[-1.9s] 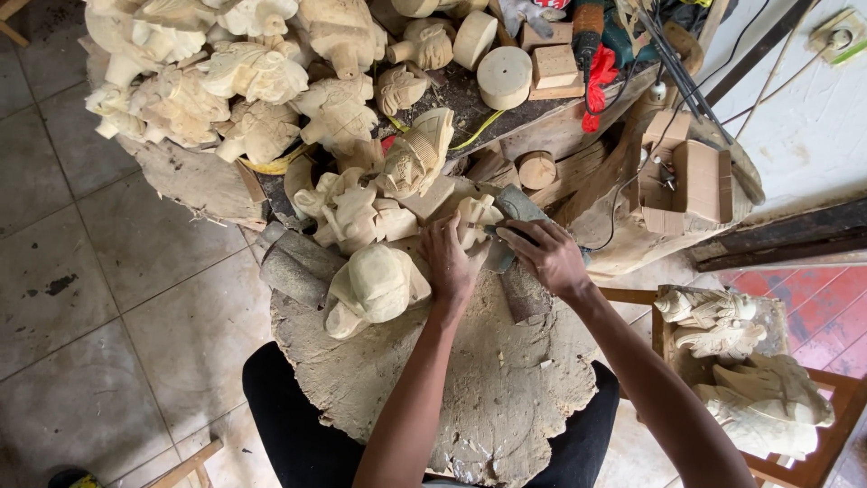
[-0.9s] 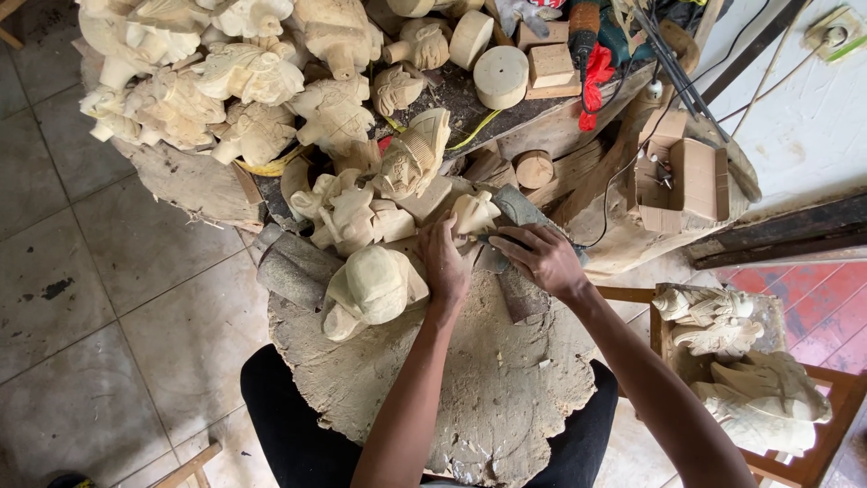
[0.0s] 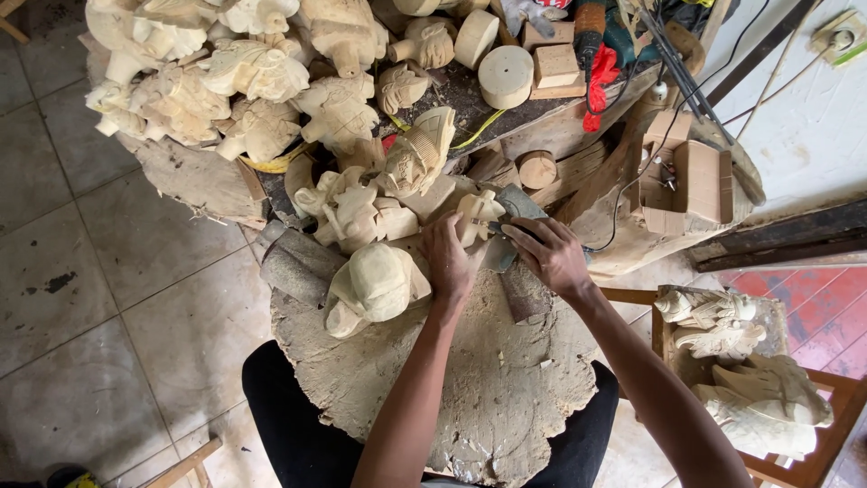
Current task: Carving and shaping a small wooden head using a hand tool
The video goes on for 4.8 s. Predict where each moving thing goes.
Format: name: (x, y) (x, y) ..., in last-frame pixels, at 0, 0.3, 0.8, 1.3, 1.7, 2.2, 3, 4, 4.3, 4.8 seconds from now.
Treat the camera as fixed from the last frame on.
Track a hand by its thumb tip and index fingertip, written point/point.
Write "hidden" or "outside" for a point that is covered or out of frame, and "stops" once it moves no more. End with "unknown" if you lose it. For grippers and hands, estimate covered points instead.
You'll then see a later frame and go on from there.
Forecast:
small carved wooden head: (477, 216) (471, 223) (480, 234) (476, 237) (477, 233) (476, 233) (469, 238) (474, 222) stops
left hand: (491, 245)/(462, 213) (493, 241)/(458, 211) (484, 234)/(477, 224) (474, 231)/(466, 213) (472, 255)/(467, 211) (486, 247)/(465, 220) (472, 260)/(457, 226) (483, 234)/(459, 202) stops

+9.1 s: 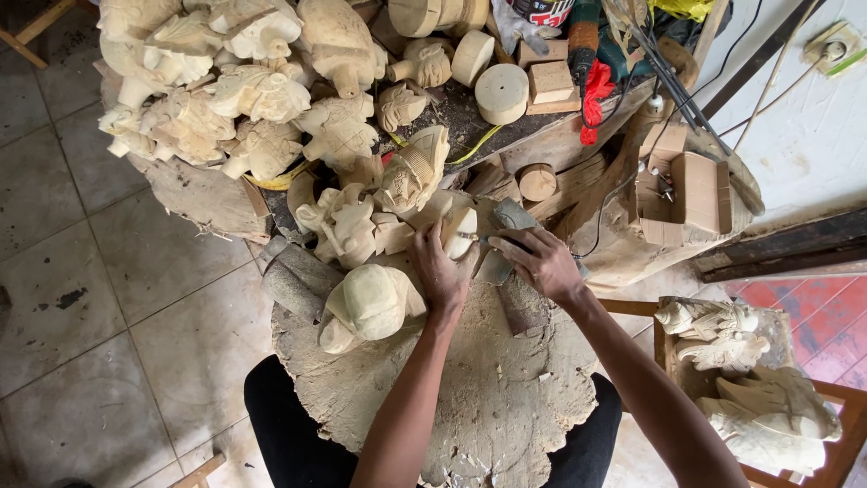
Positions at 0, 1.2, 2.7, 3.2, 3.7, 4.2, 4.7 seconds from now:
black corded rotary carving tool: (516, 245) (519, 244) (518, 242) (518, 236) (521, 223) (522, 219) (514, 222)
left hand: (476, 245)/(440, 220) (481, 251)/(449, 219) (477, 246)/(442, 211) (477, 246)/(448, 214) (477, 253)/(449, 214) (479, 250)/(456, 208) (474, 253)/(461, 215)
right hand: (505, 254)/(494, 243) (503, 252)/(490, 242) (500, 252)/(490, 240) (508, 243)/(498, 231) (518, 230)/(524, 205) (518, 226)/(527, 204) (522, 237)/(521, 207)

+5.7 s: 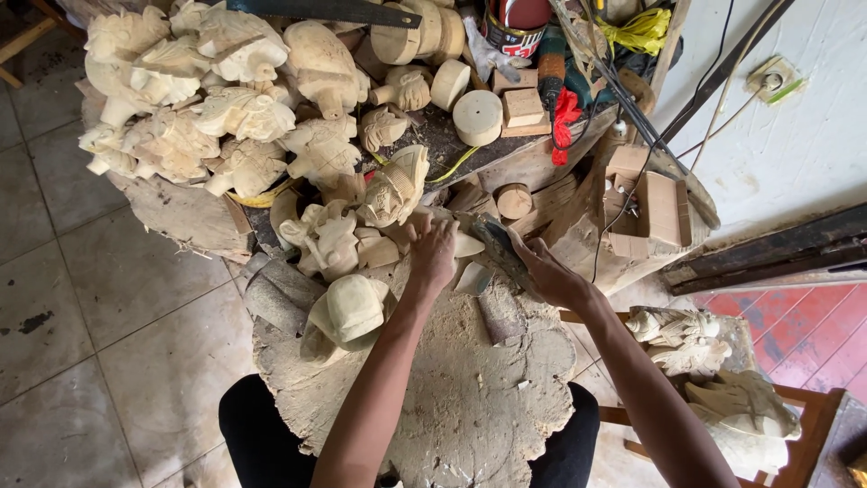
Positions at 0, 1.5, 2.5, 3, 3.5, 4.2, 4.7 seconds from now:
small carved wooden head: (462, 244) (466, 210) (453, 226) (440, 226) stops
black corded rotary carving tool: (507, 245) (498, 272) stops
rough wooden bust with rounded head: (349, 312) (349, 312) (349, 312) (349, 312) (351, 314) (394, 301) (424, 282)
left hand: (449, 257)/(455, 224) (469, 225)/(454, 197) (461, 250)/(443, 214) (450, 357)/(448, 328) (344, 356)/(298, 331) (356, 331)/(345, 306) (383, 302)/(376, 279)
right hand: (531, 279)/(510, 232) (505, 285)/(494, 265) (474, 268)/(478, 220) (451, 291)/(453, 233) (387, 348)/(385, 275) (412, 338)/(434, 268) (439, 332)/(464, 265)

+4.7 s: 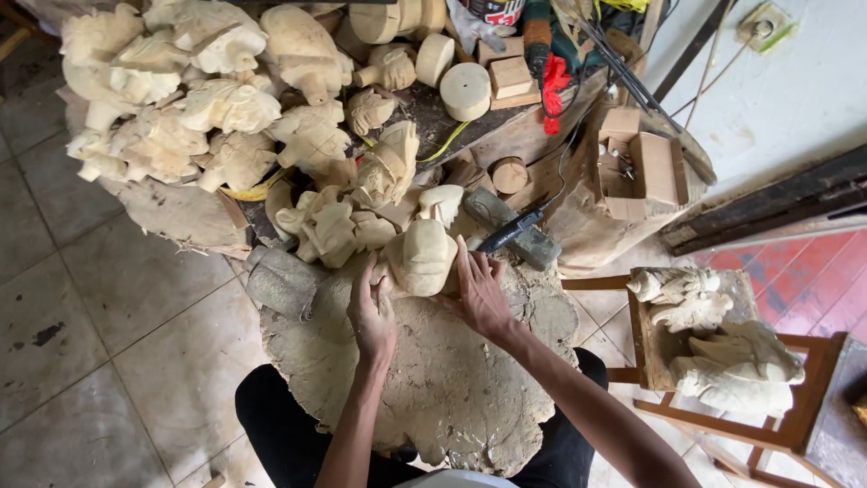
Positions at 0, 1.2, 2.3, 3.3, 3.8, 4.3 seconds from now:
black corded rotary carving tool: (509, 232) (497, 216) (474, 225) (463, 228) (461, 235) (457, 234)
rough wooden bust with rounded head: (423, 258) (444, 238) stops
left hand: (383, 280)/(375, 257) (463, 259)/(432, 215) stops
right hand: (442, 307)/(461, 238) (527, 242)/(511, 206) (497, 243)/(495, 200) (504, 236)/(500, 224) (504, 243)/(504, 235) (504, 243)/(499, 231)

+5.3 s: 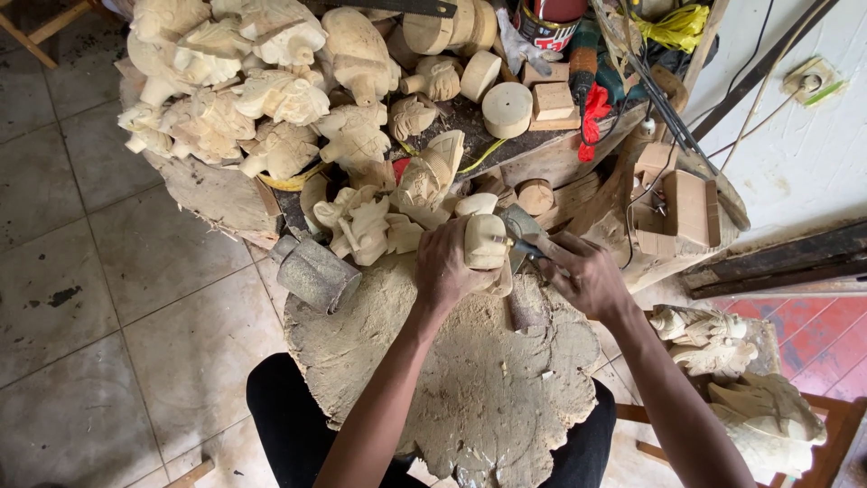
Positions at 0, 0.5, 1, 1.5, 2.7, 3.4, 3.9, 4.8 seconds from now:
black corded rotary carving tool: (535, 251) (537, 253) (541, 252) (540, 239) (532, 239) (529, 269) (540, 271) (540, 271)
left hand: (498, 268)/(470, 222) (497, 271)/(472, 221) (498, 271)/(473, 223) (498, 271)/(473, 222) (497, 273)/(474, 222) (496, 283)/(466, 212) (492, 284)/(461, 225) (483, 198)/(465, 194)
right hand: (548, 265)/(535, 244) (544, 266)/(533, 234) (543, 263)/(533, 235) (553, 262)/(547, 222) (540, 282)/(527, 225) (541, 290)/(536, 263) (499, 223)/(498, 185) (496, 223)/(488, 187)

